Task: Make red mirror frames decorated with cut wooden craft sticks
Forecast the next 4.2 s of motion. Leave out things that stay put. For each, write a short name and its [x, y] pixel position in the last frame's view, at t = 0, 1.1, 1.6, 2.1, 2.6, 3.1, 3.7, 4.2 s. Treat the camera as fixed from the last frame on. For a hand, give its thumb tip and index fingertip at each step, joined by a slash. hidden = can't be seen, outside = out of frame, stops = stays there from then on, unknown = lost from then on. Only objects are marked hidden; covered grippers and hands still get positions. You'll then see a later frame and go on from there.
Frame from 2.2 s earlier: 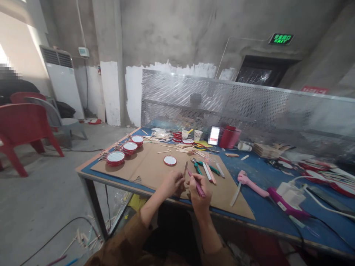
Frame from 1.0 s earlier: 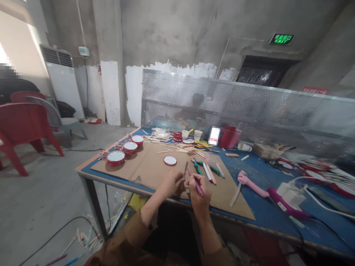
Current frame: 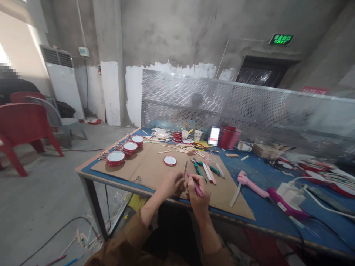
wooden craft stick: [185, 170] [186, 170] [185, 170] [182, 167] [184, 167] [177, 164] [179, 165] [179, 167]
pink craft knife: [196, 188] [197, 188] [196, 188] [198, 184] [190, 180] [195, 169] [196, 176] [196, 176]
left hand: [182, 179]/[181, 183] [183, 179]/[181, 184] [183, 179]/[181, 184] [182, 178]/[183, 178] [182, 177]/[184, 179] [181, 172]/[179, 175] [180, 174]/[178, 178] [180, 175]/[178, 179]
right hand: [191, 179]/[190, 178] [191, 178]/[190, 175] [191, 179]/[190, 176] [193, 177]/[193, 175] [187, 178]/[184, 173] [194, 173]/[191, 171] [216, 168]/[214, 167] [221, 166]/[216, 175]

